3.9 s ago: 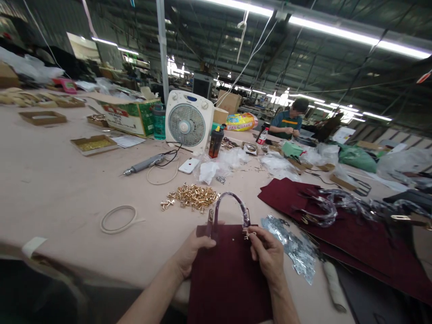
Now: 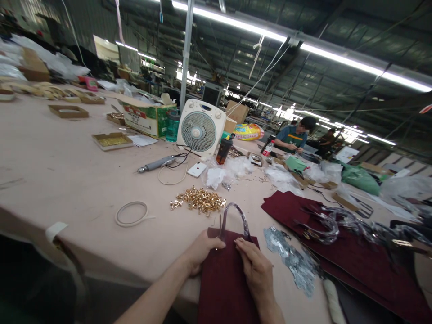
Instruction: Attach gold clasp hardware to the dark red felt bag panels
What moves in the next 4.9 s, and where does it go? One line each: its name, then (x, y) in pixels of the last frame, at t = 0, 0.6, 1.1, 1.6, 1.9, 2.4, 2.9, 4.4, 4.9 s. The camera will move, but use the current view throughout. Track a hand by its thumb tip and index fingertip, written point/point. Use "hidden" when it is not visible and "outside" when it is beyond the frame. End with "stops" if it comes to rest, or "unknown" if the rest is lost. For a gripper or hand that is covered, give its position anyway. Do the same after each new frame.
left hand: (226, 248)/(231, 240) (226, 248)/(230, 241) (226, 248)/(230, 240) (226, 247)/(229, 241) (226, 246)/(228, 241) (227, 247)/(229, 243) (228, 247)/(230, 241) (227, 253)/(225, 231) (175, 236)/(181, 214)
right hand: (242, 250)/(235, 243) (243, 253)/(234, 242) (246, 254)/(237, 243) (243, 252)/(235, 242) (240, 251)/(235, 242) (238, 253)/(232, 244) (237, 266)/(232, 244) unknown

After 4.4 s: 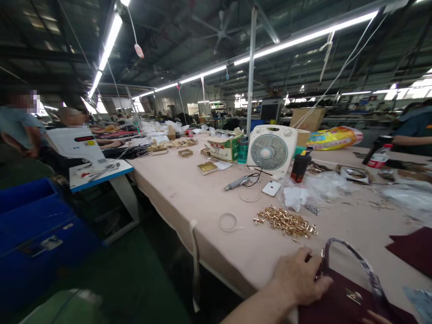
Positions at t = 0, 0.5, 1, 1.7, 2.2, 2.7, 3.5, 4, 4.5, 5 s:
left hand: (333, 285)/(325, 258) (268, 246)/(271, 227) (239, 230)/(241, 222) (239, 230)/(243, 220) (236, 227)/(241, 222) (238, 230)/(242, 223) (264, 234)/(264, 224) (307, 238)/(304, 237) (309, 246)/(305, 247) (313, 237)/(311, 240)

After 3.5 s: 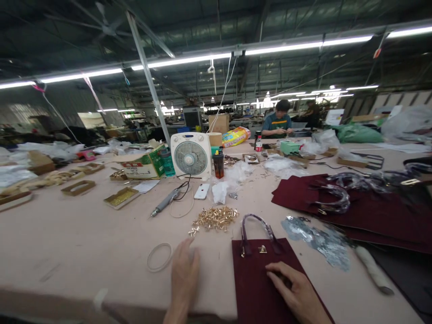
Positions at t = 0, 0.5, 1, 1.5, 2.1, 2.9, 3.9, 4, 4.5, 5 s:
small gold strap loop: hidden hidden hidden hidden (308, 243) (306, 253) (294, 254) (290, 247) (287, 242) (285, 238)
left hand: (195, 250)/(195, 238) (230, 228)/(229, 228) (233, 234)/(231, 237) (232, 226)/(233, 228) (310, 248)/(314, 244) (283, 247)/(283, 246) (280, 249)/(277, 244) (287, 246)/(282, 241) (304, 233)/(298, 231) (284, 258)/(266, 235)
right hand: (269, 275)/(266, 273) (274, 268)/(269, 267) (297, 257)/(292, 251) (305, 256)/(300, 250) (313, 251)/(307, 241) (310, 250)/(308, 252) (297, 248)/(296, 249) (291, 249)/(289, 250) (284, 245)/(284, 245) (285, 238)/(286, 240)

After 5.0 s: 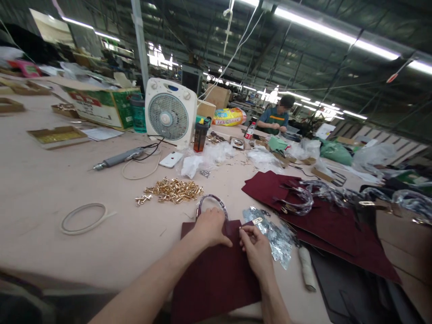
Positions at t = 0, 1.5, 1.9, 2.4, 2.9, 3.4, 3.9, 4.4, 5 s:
dark red felt bag panel with handle: (217, 272) (211, 255) (210, 255) (209, 255) (208, 252) (208, 247) (208, 244) (210, 245) (211, 238)
left hand: (233, 247)/(223, 221) (230, 238)/(223, 224) (231, 237)/(224, 224) (230, 234)/(224, 222) (230, 235)/(225, 222) (230, 235)/(224, 223) (229, 232)/(226, 221) (229, 231)/(225, 221) (235, 220)/(226, 221)
right hand: (240, 229)/(241, 231) (236, 230)/(236, 230) (236, 229)/(237, 226) (236, 236)/(236, 222) (234, 234)/(235, 227) (233, 234)/(234, 229) (235, 232)/(234, 223) (234, 232)/(233, 222) (236, 224)/(239, 208)

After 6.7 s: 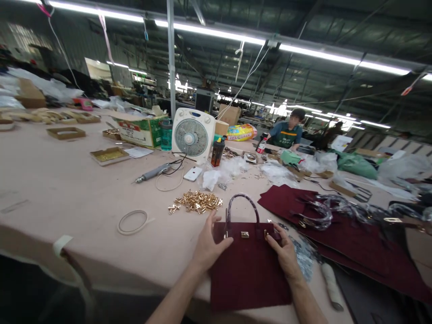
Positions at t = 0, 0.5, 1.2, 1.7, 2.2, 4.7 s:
dark red felt bag panel with handle: (248, 265) (248, 268) (253, 261) (279, 303) outside (290, 301)
gold turn-lock clasp: (245, 235) (244, 239) (253, 232) (276, 259) (298, 287) hidden
small gold strap loop: (266, 235) (265, 237) (277, 237) (316, 283) outside hidden
left hand: (231, 237)/(216, 211) (241, 237)/(227, 231) (221, 235)/(212, 220) (245, 248)/(239, 224) (259, 260)/(256, 236) outside/(244, 268)
right hand: (268, 234)/(270, 223) (267, 239)/(269, 227) (281, 240)/(282, 230) (320, 290)/(330, 272) outside/(372, 309) (237, 315)/(249, 288)

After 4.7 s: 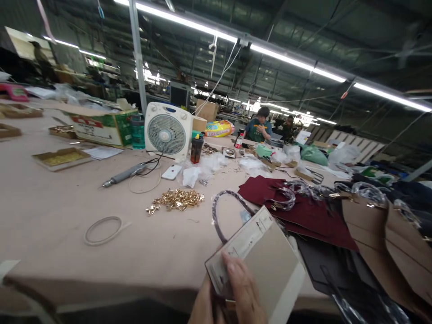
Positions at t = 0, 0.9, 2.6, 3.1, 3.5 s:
dark red felt bag panel with handle: (260, 270) (215, 268) (210, 260) (214, 248) (214, 247)
left hand: (234, 316)/(224, 253) (193, 237)/(190, 222) (206, 249)/(210, 230) (209, 243)/(211, 236) (213, 227)/(211, 229)
right hand: (217, 294)/(226, 267) (244, 235)/(246, 224) (215, 242)/(209, 232) (221, 240)/(219, 227) (223, 239)/(220, 229)

